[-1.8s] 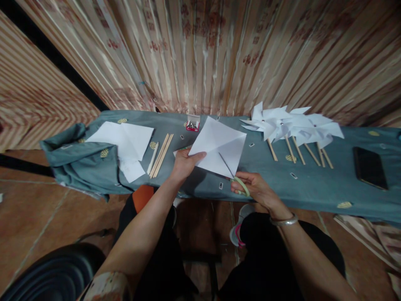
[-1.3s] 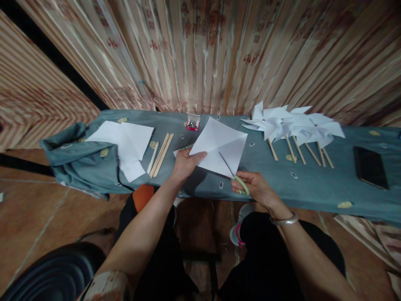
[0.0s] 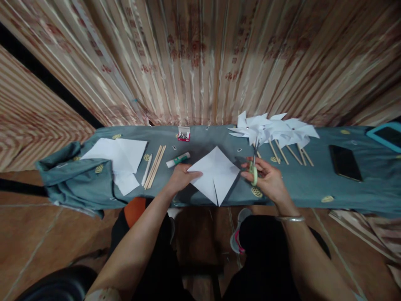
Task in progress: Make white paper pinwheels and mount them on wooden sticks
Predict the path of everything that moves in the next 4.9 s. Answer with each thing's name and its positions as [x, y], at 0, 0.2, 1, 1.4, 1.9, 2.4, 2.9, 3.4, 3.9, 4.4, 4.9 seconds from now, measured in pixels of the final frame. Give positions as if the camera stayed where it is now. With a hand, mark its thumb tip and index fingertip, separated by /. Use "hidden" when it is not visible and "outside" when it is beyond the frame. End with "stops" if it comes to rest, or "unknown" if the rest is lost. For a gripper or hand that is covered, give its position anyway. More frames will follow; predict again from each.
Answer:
creased white paper square: [214, 174] [219, 184] [226, 156] [221, 150] [205, 147] [193, 139] [198, 142] [198, 142] stops
scissors with light green handles: [254, 163] [242, 170] [248, 160] [246, 156] [233, 159] [213, 192] [214, 188] stops
left hand: [202, 174]/[199, 175] [208, 181]/[203, 182] [219, 164]/[210, 154] [218, 161]/[210, 154] [213, 160]/[206, 155] [200, 153]/[193, 148] [204, 155]/[197, 146] [204, 156]/[198, 147] [205, 156]/[197, 147] [206, 157]/[200, 150] [203, 158]/[200, 157]
right hand: [241, 174]/[244, 161] [235, 177]/[237, 165] [237, 162]/[240, 154] [234, 157]/[237, 150] [221, 164]/[223, 158] [206, 200]/[205, 198] [206, 196]/[205, 193] stops

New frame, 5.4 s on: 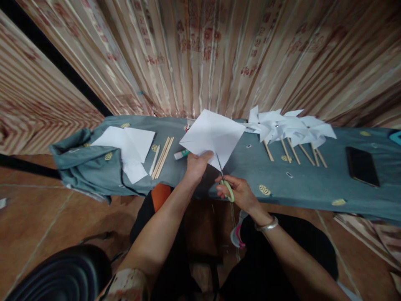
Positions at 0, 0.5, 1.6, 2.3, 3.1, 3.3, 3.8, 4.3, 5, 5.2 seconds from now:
creased white paper square: [212, 138] [215, 138] [221, 142] [222, 144] [221, 144] [220, 144] [216, 140] [229, 154] [231, 154] [233, 142]
scissors with light green handles: [223, 179] [224, 178] [228, 176] [228, 177] [228, 177] [228, 177] [227, 179] [271, 156] [258, 157] [256, 152]
left hand: [214, 153]/[211, 151] [216, 154]/[213, 153] [220, 159]/[216, 159] [221, 161]/[217, 160] [221, 160]/[217, 160] [221, 160]/[217, 160] [217, 155]/[213, 152] [223, 169]/[220, 164] [216, 158]/[218, 158] [219, 150]/[218, 148]
right hand: [215, 186]/[215, 183] [215, 186]/[215, 182] [217, 183]/[218, 181] [217, 182]/[219, 183] [217, 181]/[219, 183] [216, 181]/[220, 182] [218, 186]/[219, 184] [267, 152]/[255, 158] [243, 158]/[244, 157] [241, 150]/[243, 149]

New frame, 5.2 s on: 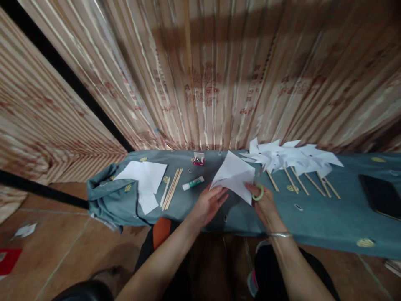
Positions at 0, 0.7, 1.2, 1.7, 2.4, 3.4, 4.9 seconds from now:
creased white paper square: [235, 176] [223, 167] [209, 162] [206, 161] [211, 163] stops
scissors with light green handles: [258, 186] [245, 178] [227, 192] [227, 204] [226, 203] stops
left hand: [221, 186]/[221, 183] [214, 168]/[218, 165] [199, 164]/[201, 160] [197, 164]/[200, 160] [201, 166]/[203, 162] stops
right hand: [244, 184]/[246, 181] [232, 177]/[234, 176] [219, 193]/[219, 193] [219, 208]/[217, 208] [219, 207]/[217, 206] [218, 207]/[216, 206] [216, 204]/[217, 204]

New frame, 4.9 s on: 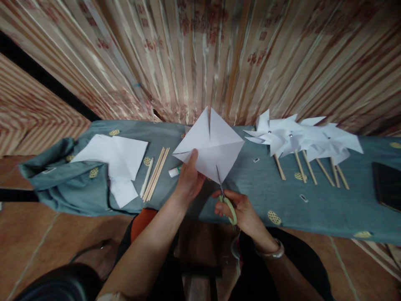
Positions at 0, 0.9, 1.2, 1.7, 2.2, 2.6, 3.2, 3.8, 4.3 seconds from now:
creased white paper square: [210, 145] [214, 149] [214, 149] [218, 152] stops
left hand: [196, 150]/[197, 144] [200, 153]/[205, 149] [201, 152]/[204, 149] [204, 154]/[208, 152] stops

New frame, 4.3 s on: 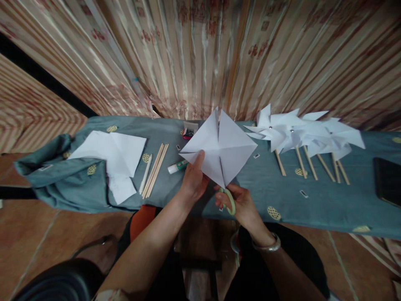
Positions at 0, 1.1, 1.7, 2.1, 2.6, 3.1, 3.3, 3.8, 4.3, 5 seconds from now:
creased white paper square: [219, 148] [218, 148] [201, 151] [213, 177] [221, 182] [224, 171] [220, 164] [200, 145] [203, 143] [205, 144]
scissors with light green handles: [226, 189] [225, 190] [245, 204] [261, 180] [259, 187] [260, 183] [253, 184] [219, 202] [218, 199] [216, 193]
left hand: [204, 150]/[208, 149] [203, 150]/[206, 148] [189, 150]/[188, 147] [202, 170]/[204, 169] [191, 166]/[212, 166] [225, 182]/[221, 162] [215, 174]/[209, 159] [197, 156]/[190, 145] [199, 154]/[193, 142] [202, 155]/[195, 150]
right hand: [213, 193]/[214, 191] [213, 195]/[214, 194] [239, 209]/[233, 205] [241, 188]/[250, 176] [239, 191]/[247, 184] [237, 183]/[246, 181] [231, 184]/[238, 180] [207, 207]/[208, 204] [207, 204]/[208, 205] [208, 197]/[207, 200]

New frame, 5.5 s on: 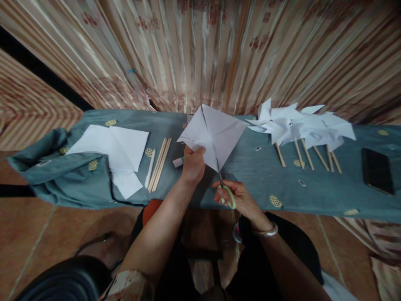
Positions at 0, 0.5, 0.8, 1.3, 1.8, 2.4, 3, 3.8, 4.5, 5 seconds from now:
creased white paper square: [211, 135] [210, 135] [213, 138] [212, 137] [212, 137] [215, 140] [218, 143] [222, 145] [222, 145] [212, 142]
scissors with light green handles: [223, 185] [223, 184] [224, 183] [224, 183] [224, 183] [225, 181] [226, 181] [228, 181] [228, 180] [242, 189]
left hand: [208, 148]/[201, 140] [207, 148]/[201, 142] [211, 149]/[203, 144] [210, 150]/[202, 144] [210, 150]/[205, 145] [212, 152]/[207, 145] [214, 154]/[211, 147] [218, 157]/[216, 150] [217, 157]/[215, 150] [209, 154]/[203, 142]
right hand: [216, 189]/[214, 190] [213, 192]/[215, 190] [215, 189]/[215, 188] [214, 190]/[215, 187] [214, 189]/[216, 187] [215, 189]/[217, 186] [214, 189]/[219, 185] [216, 187]/[220, 187] [216, 187]/[221, 189] [233, 194]/[237, 188]

